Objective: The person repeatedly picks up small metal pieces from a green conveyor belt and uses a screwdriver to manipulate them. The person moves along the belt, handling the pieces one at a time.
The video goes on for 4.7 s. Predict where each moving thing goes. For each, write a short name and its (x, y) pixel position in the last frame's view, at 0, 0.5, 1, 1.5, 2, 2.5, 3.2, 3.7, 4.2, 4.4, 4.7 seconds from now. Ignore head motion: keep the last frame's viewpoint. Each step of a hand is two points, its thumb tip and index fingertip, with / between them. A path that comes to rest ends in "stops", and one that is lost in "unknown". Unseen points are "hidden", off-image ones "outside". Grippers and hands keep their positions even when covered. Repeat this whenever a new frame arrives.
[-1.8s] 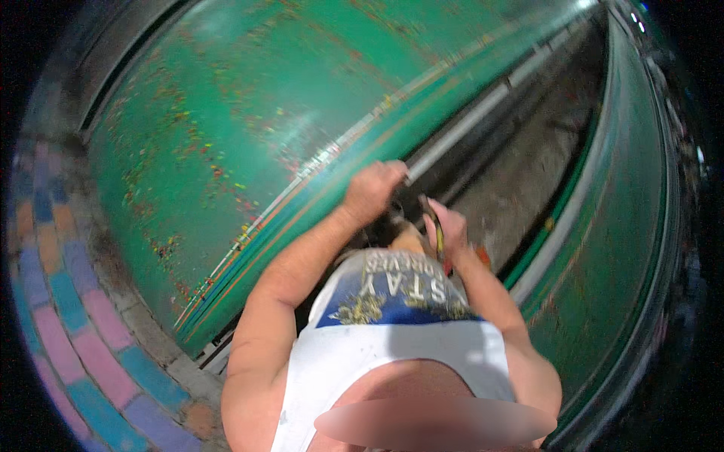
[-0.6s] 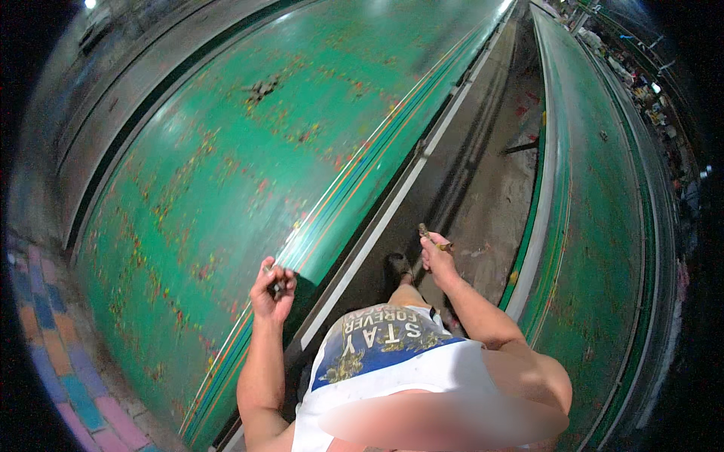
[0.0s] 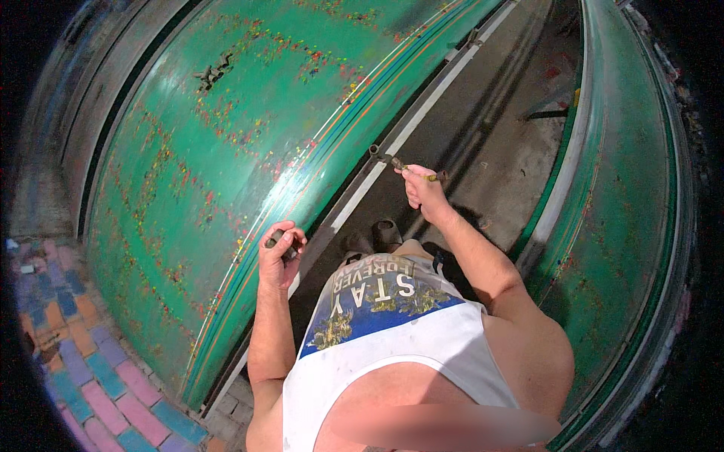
metal wrench with yellowish handle: (416, 172) (416, 173) (399, 194) (437, 181) (457, 153) (455, 145) (486, 98) (484, 64) (480, 69) hidden hidden
small metal stopper clamp: (279, 242) (305, 197) (354, 173) (339, 141) (252, 151) (208, 94) hidden hidden hidden hidden hidden
small metal stopper clamp: (378, 153) (378, 153) (376, 168) (353, 140) (252, 148) (208, 90) hidden hidden hidden hidden hidden
left hand: (288, 235)/(289, 226) (322, 193)/(321, 185) (367, 178)/(367, 161) (349, 130)/(343, 121) (231, 150)/(240, 147) (191, 103)/(190, 126) (275, 127)/(248, 131) (440, 68)/(429, 46) (467, 50)/(465, 31) (501, 58)/(497, 49) (522, 77)/(518, 75)
right hand: (404, 172)/(397, 173) (404, 174)/(390, 178) (390, 188)/(391, 178) (424, 178)/(424, 164) (443, 150)/(442, 138) (442, 144)/(439, 132) (476, 98)/(474, 92) (477, 63)/(471, 65) (471, 65)/(479, 75) (468, 67)/(465, 72) (469, 78)/(465, 73)

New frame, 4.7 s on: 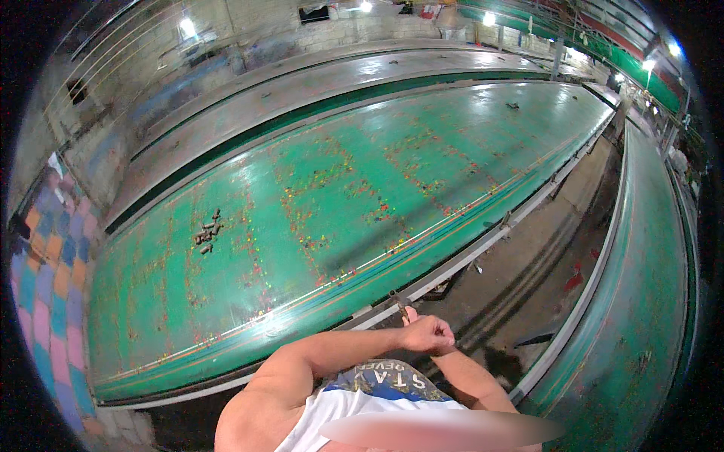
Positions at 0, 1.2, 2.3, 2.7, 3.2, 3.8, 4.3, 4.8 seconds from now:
metal wrench with yellowish handle: hidden (413, 340) (492, 271) (517, 276) (522, 246) (498, 244) (496, 246) (518, 245)
small metal stopper clamp: (397, 297) (399, 295) (376, 264) (419, 244) (460, 228) (541, 237) (529, 242) (485, 225)
left hand: (450, 342)/(448, 338) (406, 303)/(403, 293) (386, 260)/(377, 262) (431, 247)/(423, 242) (469, 228)/(470, 226) (545, 240)/(544, 238) (539, 246)/(539, 247) (492, 226)/(492, 222)
right hand: (406, 324)/(407, 317) (409, 335)/(413, 321) (485, 267)/(488, 260) (508, 271)/(512, 266) (514, 244)/(510, 245) (505, 250)/(499, 250) (508, 262)/(504, 252) (512, 246)/(512, 251)

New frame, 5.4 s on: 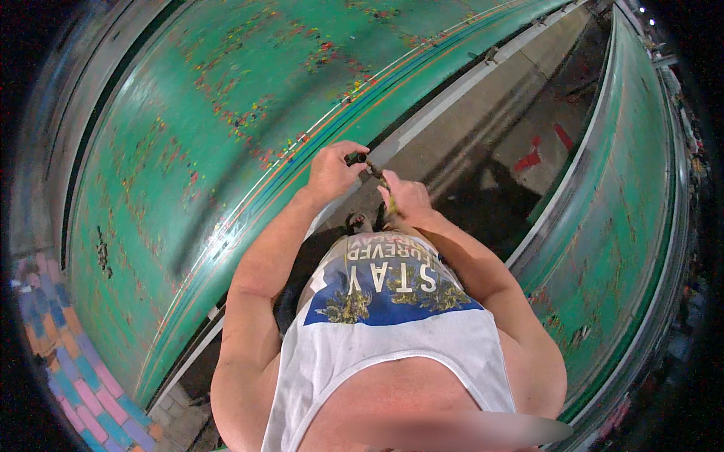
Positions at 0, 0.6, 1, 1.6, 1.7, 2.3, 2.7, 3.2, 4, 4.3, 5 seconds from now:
metal wrench with yellowish handle: (385, 188) (429, 190) (497, 115) (506, 87) (507, 88) (492, 99) (508, 99) (527, 99) (550, 47) (550, 46) (544, 49)
small metal stopper clamp: (351, 159) (306, 144) (367, 105) (461, 62) (462, 58) (469, 61) (478, 46) (438, 46) (521, 27) (523, 23) (527, 23)
small metal stopper clamp: (361, 158) (314, 143) (378, 98) hidden hidden hidden hidden hidden hidden hidden hidden
small metal stopper clamp: (491, 55) (491, 55) (491, 55) (491, 55) (491, 55) (486, 58) (499, 43) (450, 37) hidden hidden hidden
left hand: (365, 166)/(365, 150) (302, 121)/(310, 113) (367, 80)/(370, 74) (476, 69)/(468, 59) (474, 64)/(468, 52) (479, 69)/(477, 58) (491, 53)/(488, 41) (437, 29)/(428, 26) (530, 28)/(518, 24) (532, 28)/(521, 23) (534, 30)/(530, 22)
right hand: (381, 189)/(386, 179) (420, 188)/(424, 174) (486, 109)/(483, 113) (497, 83)/(490, 85) (496, 82)/(489, 83) (492, 95)/(487, 87) (503, 97)/(502, 86) (520, 97)/(520, 90) (544, 43)/(544, 45) (546, 43)/(542, 42) (538, 45)/(537, 46)

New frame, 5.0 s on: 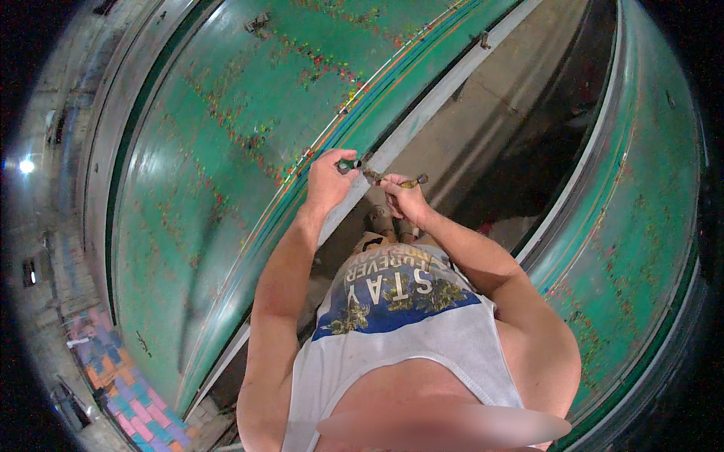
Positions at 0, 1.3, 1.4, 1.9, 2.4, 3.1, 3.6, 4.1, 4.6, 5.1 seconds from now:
metal wrench with yellowish handle: (398, 183) (428, 201) (428, 199) (501, 84) (502, 75) (506, 81) (490, 75) (506, 82) (530, 96) (523, 85)
small metal stopper clamp: (343, 166) (294, 156) (294, 155) (345, 109) (426, 55) (469, 49) (470, 49) (475, 47) (381, 13) (257, 39)
small metal stopper clamp: (359, 165) (295, 143) (296, 144) hidden hidden hidden hidden hidden hidden hidden
small metal stopper clamp: (484, 40) (484, 40) (484, 40) (484, 40) (484, 40) (484, 42) (483, 43) (486, 38) outside (259, 31)
left hand: (358, 174)/(354, 153) (286, 139)/(283, 127) (287, 140)/(283, 128) (333, 91)/(334, 88) (426, 40)/(419, 37) (479, 57)/(476, 47) (481, 57)/(479, 48) (486, 51)/(482, 41) (366, 5)/(367, 3) (236, 41)/(245, 38)
right hand: (382, 183)/(378, 188) (419, 203)/(424, 190) (420, 198)/(426, 186) (489, 79)/(485, 84) (491, 70)/(486, 74) (491, 75)/(485, 76) (499, 85)/(492, 69) (495, 80)/(493, 80) (517, 94)/(515, 95) (512, 87)/(512, 87)

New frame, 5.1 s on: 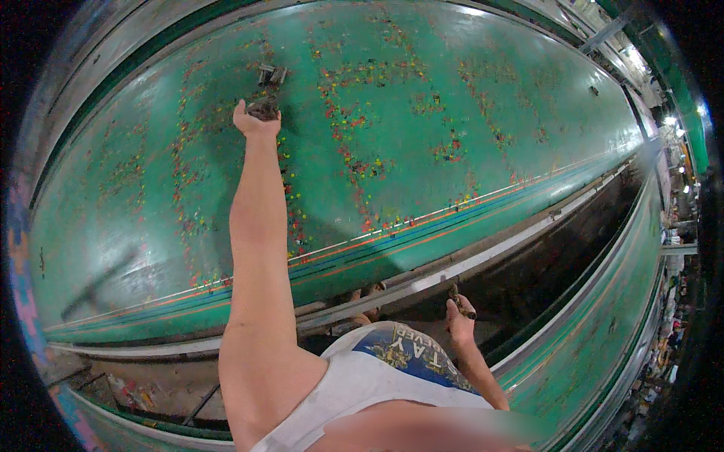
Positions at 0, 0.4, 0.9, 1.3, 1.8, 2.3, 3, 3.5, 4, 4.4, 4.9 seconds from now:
metal wrench with yellowish handle: (460, 302) (457, 303) (489, 285) (549, 255) (546, 236) (550, 237) (537, 229) (601, 218) (569, 228) (562, 252) (552, 245)
small metal stopper clamp: (551, 212) (551, 212) (551, 212) (551, 212) (551, 212) (551, 212) (542, 207) (536, 201) (532, 201) (553, 191) (543, 202)
left hand: (242, 101)/(254, 99) (299, 139)/(268, 124) (294, 165)/(262, 152) (375, 189)/(353, 170) (432, 181)/(417, 160) (440, 172)/(426, 160) (539, 211)/(543, 201) (534, 207)/(539, 201) (533, 207)/(536, 200) (554, 196)/(554, 190) (544, 205)/(540, 198)
right hand: (448, 301)/(450, 297) (444, 300)/(444, 297) (482, 282)/(480, 277) (546, 247)/(540, 248) (543, 230)/(539, 231) (546, 232)/(541, 229) (535, 238)/(538, 225) (604, 212)/(598, 216) (568, 225)/(566, 220) (561, 247)/(557, 248) (549, 243)/(547, 243)

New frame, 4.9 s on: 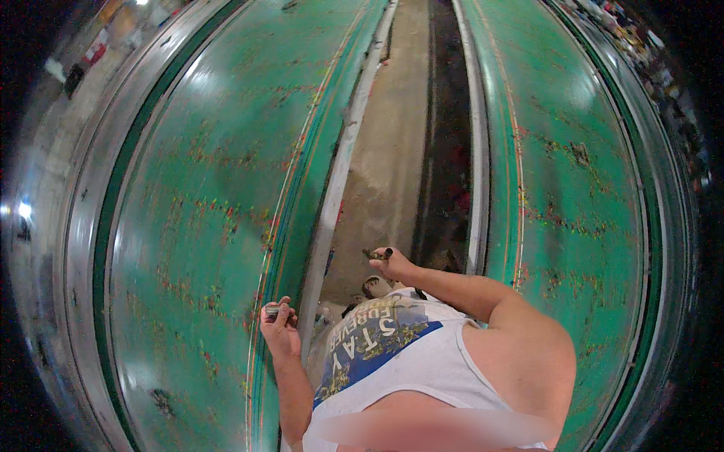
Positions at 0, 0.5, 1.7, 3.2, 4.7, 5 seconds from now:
metal wrench with yellowish handle: (378, 254) (357, 268) (385, 134) (366, 136) (388, 111) (404, 53)
small metal stopper clamp: (275, 312) (259, 342) (301, 165) (341, 114) (277, 79) (285, 63)
small metal stopper clamp: (346, 116) (346, 116) (346, 116) (353, 115) (278, 79) (286, 64)
left hand: (284, 305)/(275, 305) (246, 334)/(250, 333) (282, 169)/(291, 166) (350, 124)/(344, 119) (277, 105)/(262, 90) (263, 84)/(257, 84)
right hand: (369, 262)/(370, 261) (350, 279)/(352, 269) (378, 137)/(377, 140) (373, 141)/(366, 134) (381, 118)/(375, 109) (395, 54)/(394, 58)

